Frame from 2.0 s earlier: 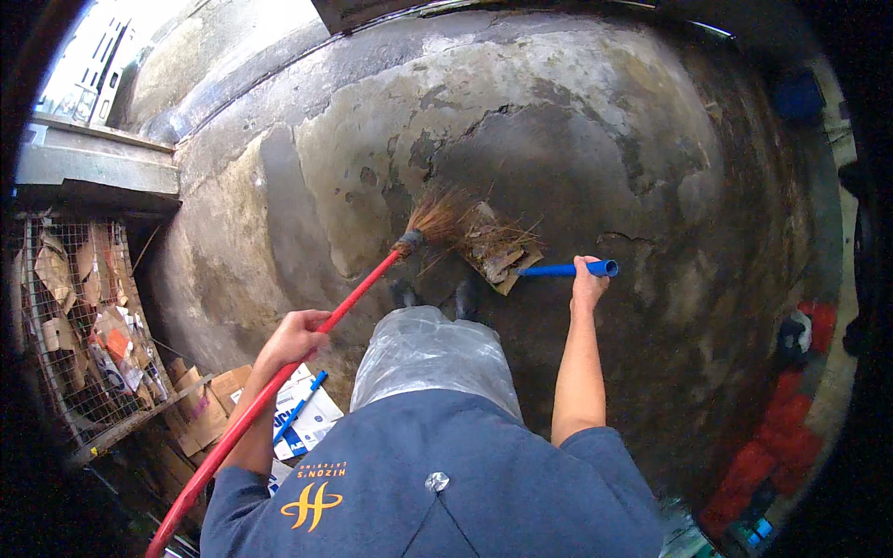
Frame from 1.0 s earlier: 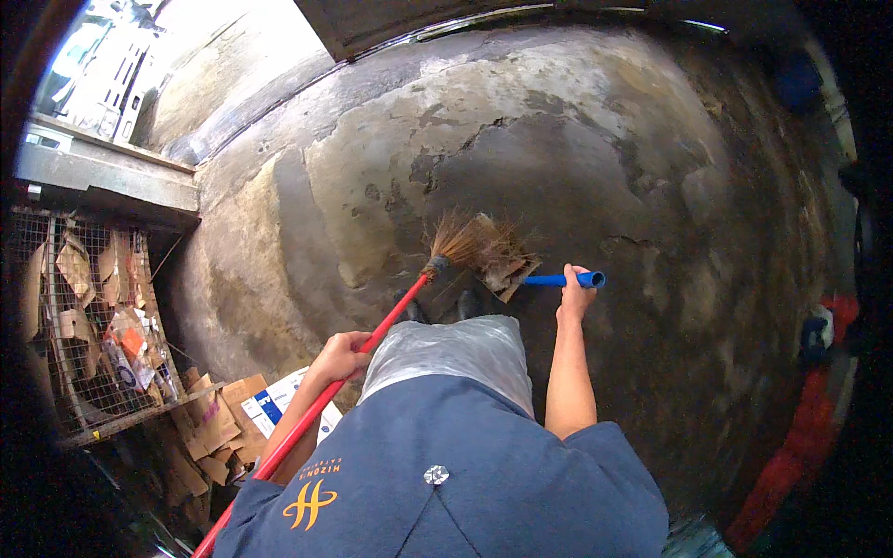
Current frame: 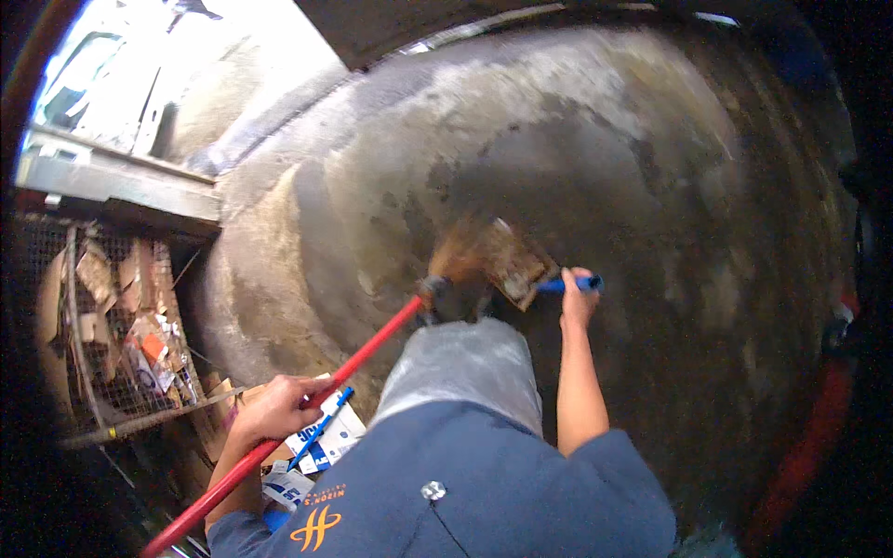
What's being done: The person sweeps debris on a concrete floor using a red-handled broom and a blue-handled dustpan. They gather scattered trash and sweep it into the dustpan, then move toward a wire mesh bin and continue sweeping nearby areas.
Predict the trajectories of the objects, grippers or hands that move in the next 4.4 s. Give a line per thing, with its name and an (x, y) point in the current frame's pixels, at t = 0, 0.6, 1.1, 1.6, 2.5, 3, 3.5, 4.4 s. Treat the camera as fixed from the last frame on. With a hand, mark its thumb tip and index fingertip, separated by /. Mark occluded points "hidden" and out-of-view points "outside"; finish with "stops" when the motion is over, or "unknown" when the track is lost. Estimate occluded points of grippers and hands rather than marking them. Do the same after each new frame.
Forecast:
red-handled broom: (335, 379) (281, 444) (310, 440) (316, 444) (394, 375) (430, 298) (383, 216) (473, 199)
blue-handled dustpan: (536, 279) (526, 295) (521, 301) (523, 298) (581, 257) (594, 201) (594, 176) (604, 161)
left hand: (319, 414)/(335, 381) (303, 448)/(315, 414) (282, 494)/(285, 459) (295, 496)/(291, 456) (406, 389)/(375, 358) (442, 281)/(437, 269) (399, 201)/(392, 193) (456, 220)/(460, 210)
right hand: (568, 272)/(572, 272) (573, 267)/(579, 268) (569, 270)/(574, 272) (579, 282)/(583, 283) (679, 247)/(677, 247) (676, 185)/(676, 189) (647, 156)/(649, 163) (622, 151)/(629, 159)

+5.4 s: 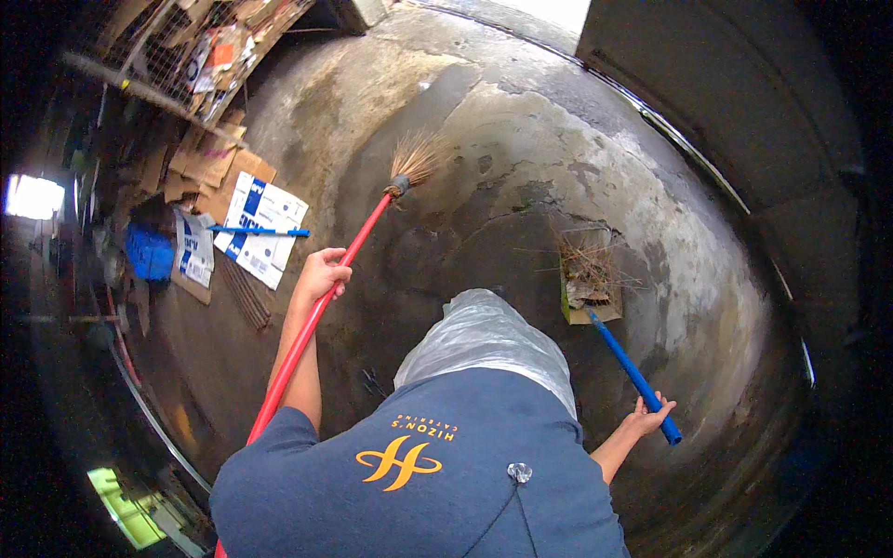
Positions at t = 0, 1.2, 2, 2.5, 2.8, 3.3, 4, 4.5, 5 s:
red-handled broom: (332, 286) (306, 377) (339, 366) (319, 395) (295, 434) (245, 437) (227, 433) (237, 404) (221, 400)
blue-handled dustpan: (594, 310) (507, 346) (497, 339) (498, 323) (474, 328) (393, 341) (336, 373) (321, 371) (325, 368)
left hand: (353, 272)/(349, 252) (308, 367)/(307, 354) (341, 369)/(341, 367) (320, 411)/(320, 390) (298, 439)/(292, 421) (246, 441)/(242, 429) (227, 438)/(224, 426) (238, 401)/(243, 390) (221, 404)/(225, 391)
right hand: (678, 403)/(667, 397) (588, 333)/(592, 337) (563, 335)/(564, 340) (580, 319)/(581, 323) (568, 335)/(568, 335) (457, 336)/(464, 333) (370, 360)/(377, 363) (343, 360)/(353, 365) (348, 355)/(358, 360)

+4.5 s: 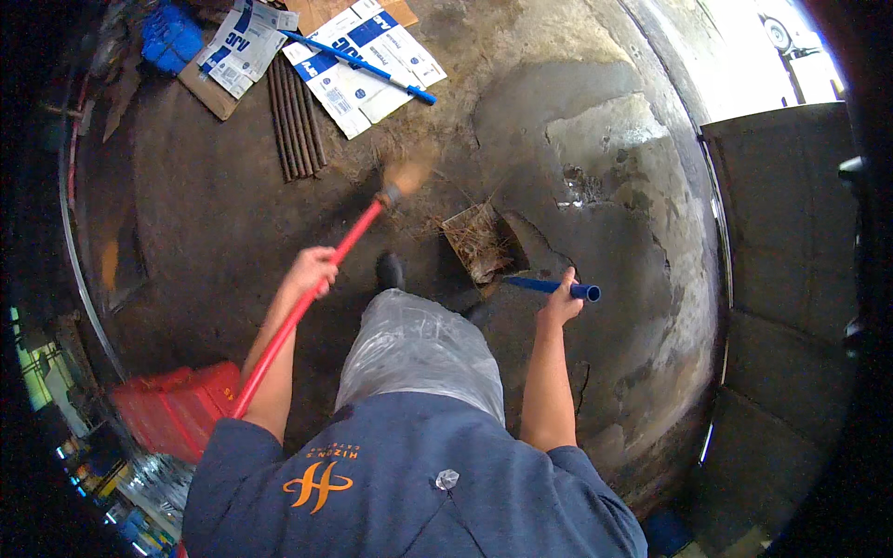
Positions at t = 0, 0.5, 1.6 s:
red-handled broom: (321, 279) (313, 269) (387, 420)
blue-handled dustpan: (501, 271) (504, 268) (533, 293)
left hand: (333, 275)/(338, 257) (317, 278)/(323, 253) (397, 433)/(392, 402)
right hand: (571, 271)/(566, 279) (571, 267)/(570, 275) (607, 322)/(603, 322)

